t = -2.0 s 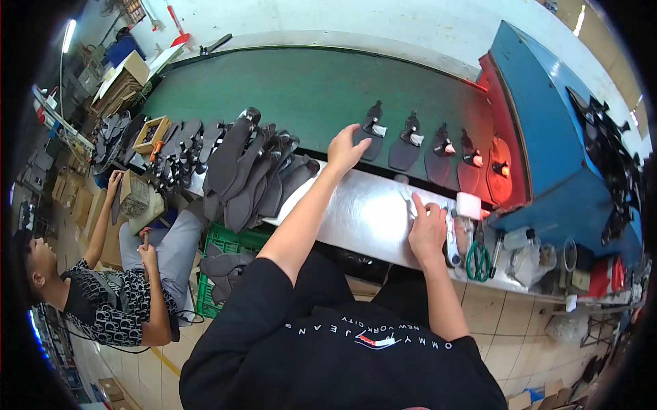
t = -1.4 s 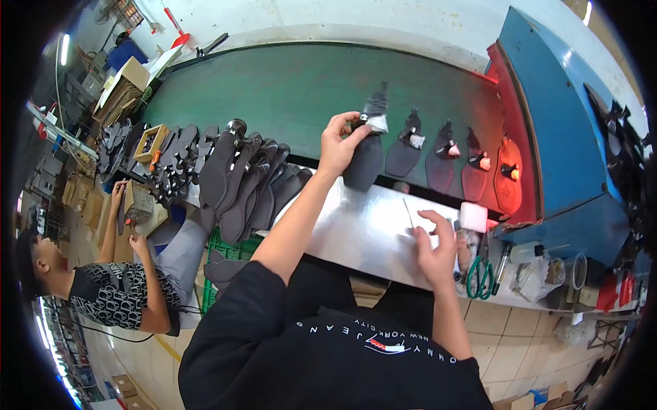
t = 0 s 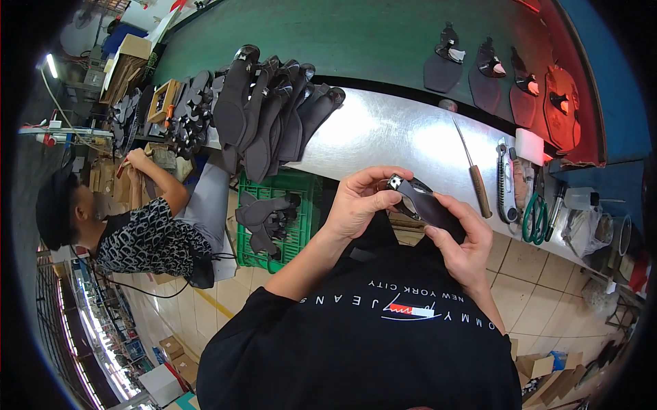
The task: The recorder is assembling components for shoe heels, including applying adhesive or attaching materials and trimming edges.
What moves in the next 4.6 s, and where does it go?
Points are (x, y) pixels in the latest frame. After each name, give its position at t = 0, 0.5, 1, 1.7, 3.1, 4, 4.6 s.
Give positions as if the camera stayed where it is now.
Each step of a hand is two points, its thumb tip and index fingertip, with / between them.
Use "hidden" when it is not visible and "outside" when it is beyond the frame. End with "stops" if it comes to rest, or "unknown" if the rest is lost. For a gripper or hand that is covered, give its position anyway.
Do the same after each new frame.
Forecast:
black shoe sole: (435, 210) (431, 213) (429, 222) (432, 220) (424, 218) (437, 240) (412, 212)
glossy black shoe heel: (402, 192) (402, 194) (405, 205) (412, 204) (406, 205) (399, 233) (361, 215)
left hand: (397, 196)/(403, 173) (395, 201)/(402, 178) (391, 213)/(404, 191) (397, 211)/(416, 189) (398, 195)/(410, 176) (410, 219)/(416, 221) (373, 195)/(377, 189)
right hand: (431, 228)/(438, 197) (430, 228)/(435, 197) (428, 231)/(435, 203) (426, 229)/(430, 203) (416, 237)/(418, 224) (420, 233)/(433, 233) (451, 190)/(449, 179)

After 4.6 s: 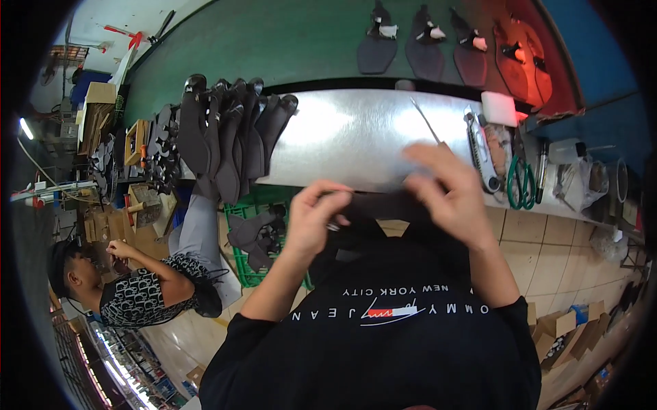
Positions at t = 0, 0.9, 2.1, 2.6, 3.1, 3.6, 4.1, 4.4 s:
black shoe sole: (385, 205) (414, 133) (424, 162) (400, 114) (253, 151) stops
black shoe sole: (377, 49) (377, 49) (377, 49) (377, 49) (377, 49) (377, 49) (396, 150) (446, 192)
glossy black shoe heel: (337, 217) (356, 201) (334, 197) (323, 170) (258, 94) stops
glossy black shoe heel: (383, 30) (383, 30) (383, 30) (383, 30) (383, 30) (386, 37) (405, 113) (373, 188)
wooden-handled awl: (433, 133) (381, 197) (354, 232) (338, 253) (403, 214) (446, 138) (452, 151) (457, 161)
left hand: (342, 196)/(345, 189) (347, 169)/(358, 177) (290, 168)/(345, 181) (284, 136)/(320, 152) (298, 62)/(277, 60) (389, 43)/(378, 33) (393, 123)/(397, 102) (363, 189)/(367, 164)
right hand: (418, 175)/(415, 164) (383, 206)/(376, 178) (360, 238)/(361, 233) (347, 261)/(349, 257) (413, 222)/(412, 223) (450, 152)/(448, 136) (471, 149)/(470, 142) (441, 209)/(458, 186)

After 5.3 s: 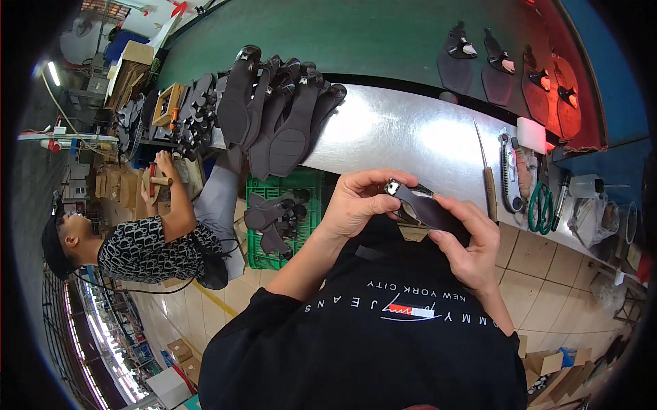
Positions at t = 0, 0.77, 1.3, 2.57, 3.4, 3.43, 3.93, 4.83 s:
black shoe sole: (435, 213) (435, 221) (447, 228) (432, 213) (441, 229) (442, 228) (419, 210) (441, 144)
glossy black shoe heel: (401, 194) (406, 204) (417, 210) (413, 197) (405, 229) (405, 230) (371, 214) (388, 192)
wooden-handled awl: (488, 174) (488, 174) (488, 174) (488, 174) (488, 174) (488, 174) (488, 174) (416, 192)
left hand: (396, 204)/(405, 179) (395, 212)/(411, 188) (398, 216)/(420, 191) (402, 203)/(416, 182) (401, 213)/(415, 211) (403, 214)/(416, 212) (378, 190)/(386, 188) (386, 163)/(395, 171)
right hand: (436, 233)/(441, 198) (434, 234)/(436, 200) (426, 233)/(429, 201) (417, 231)/(421, 220) (425, 227)/(434, 225) (425, 227)/(434, 224) (458, 181)/(459, 172) (421, 205)/(418, 180)

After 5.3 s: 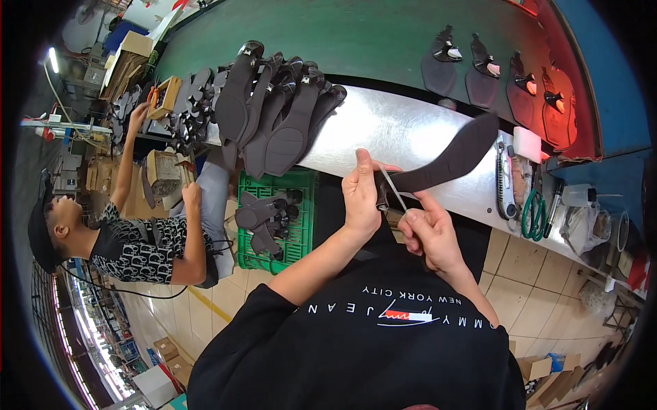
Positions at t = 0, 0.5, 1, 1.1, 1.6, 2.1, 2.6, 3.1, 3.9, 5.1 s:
black shoe sole: (452, 161) (458, 157) (445, 125) (399, 159) (339, 143) stops
black shoe sole: (438, 71) (438, 71) (438, 71) (438, 71) (438, 71) (449, 94) (477, 196) (439, 214) (438, 220) (438, 221)
glossy black shoe heel: (382, 192) (378, 192) (363, 159) (330, 126) (363, 95) stops
glossy black shoe heel: (447, 52) (447, 52) (447, 52) (447, 52) (447, 52) (449, 59) (430, 189) (410, 194) (416, 200) (420, 204)
wooden-handled awl: (402, 205) (396, 202) (365, 242) (383, 234) (483, 156) (491, 166) stops
left hand: (357, 153)/(396, 174) (348, 146)/(391, 173) (345, 116)/(373, 138) (346, 88)/(352, 111) (443, 58)/(424, 39) (452, 77)/(448, 62) (415, 191)/(425, 167) (402, 201)/(412, 177) (402, 212)/(416, 186) (403, 214)/(422, 190)
right hand: (411, 209)/(404, 189) (409, 213)/(404, 208) (387, 238)/(383, 237) (400, 243)/(394, 244) (474, 174)/(477, 154) (488, 161)/(486, 152) (466, 219)/(489, 201) (440, 233)/(451, 202) (440, 234)/(448, 202) (429, 236)/(428, 225)

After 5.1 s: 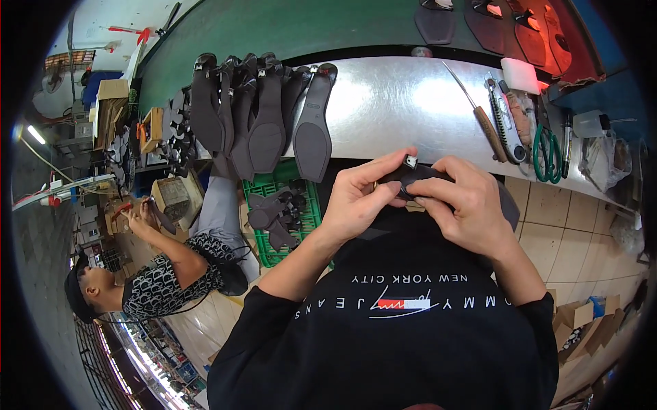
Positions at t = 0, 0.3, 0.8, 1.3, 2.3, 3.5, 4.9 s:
black shoe sole: (436, 182) (435, 189) (427, 183) (422, 193) (431, 197) (430, 109) (411, 71)
glossy black shoe heel: (409, 168) (408, 173) (407, 169) (395, 194) (389, 209) (376, 175) (352, 169)
wooden-handled awl: (478, 113) (478, 113) (478, 113) (478, 113) (478, 113) (406, 162) (373, 192)
left hand: (394, 183)/(409, 152) (397, 188)/(409, 159) (398, 181)/(406, 155) (386, 168)/(405, 162) (397, 190)/(401, 188) (365, 142)/(383, 146) (301, 127)/(354, 134)
right hand: (428, 202)/(422, 190) (427, 216)/(423, 199) (420, 208)/(423, 193) (423, 195)/(431, 182) (418, 198)/(422, 194) (412, 173)/(402, 156) (393, 207)/(393, 203)

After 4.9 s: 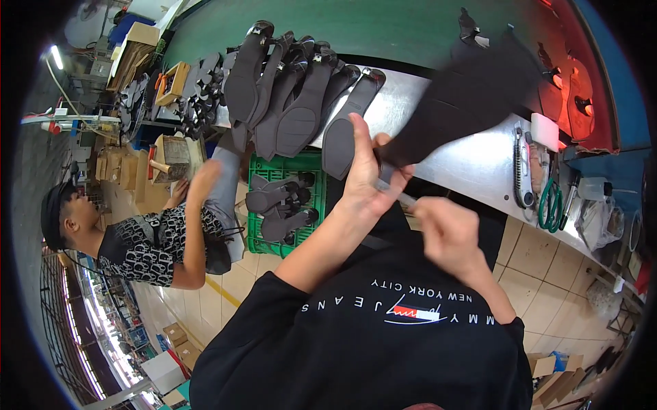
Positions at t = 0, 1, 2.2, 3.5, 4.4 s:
black shoe sole: (462, 102) (380, 91) (403, 96) (357, 70) (340, 98)
glossy black shoe heel: (386, 174) (409, 179) (443, 167) (311, 99) (348, 60)
wooden-handled awl: (407, 200) (425, 184) (458, 199) (516, 175) (509, 149)
left hand: (347, 120)/(397, 143) (381, 126)/(406, 151) (434, 147)/(432, 119) (313, 89)/(313, 76) (468, 42)/(451, 24)
right hand: (415, 220)/(417, 216) (428, 197)/(431, 201) (463, 190)/(455, 156) (520, 166)/(514, 147) (508, 154)/(511, 140)

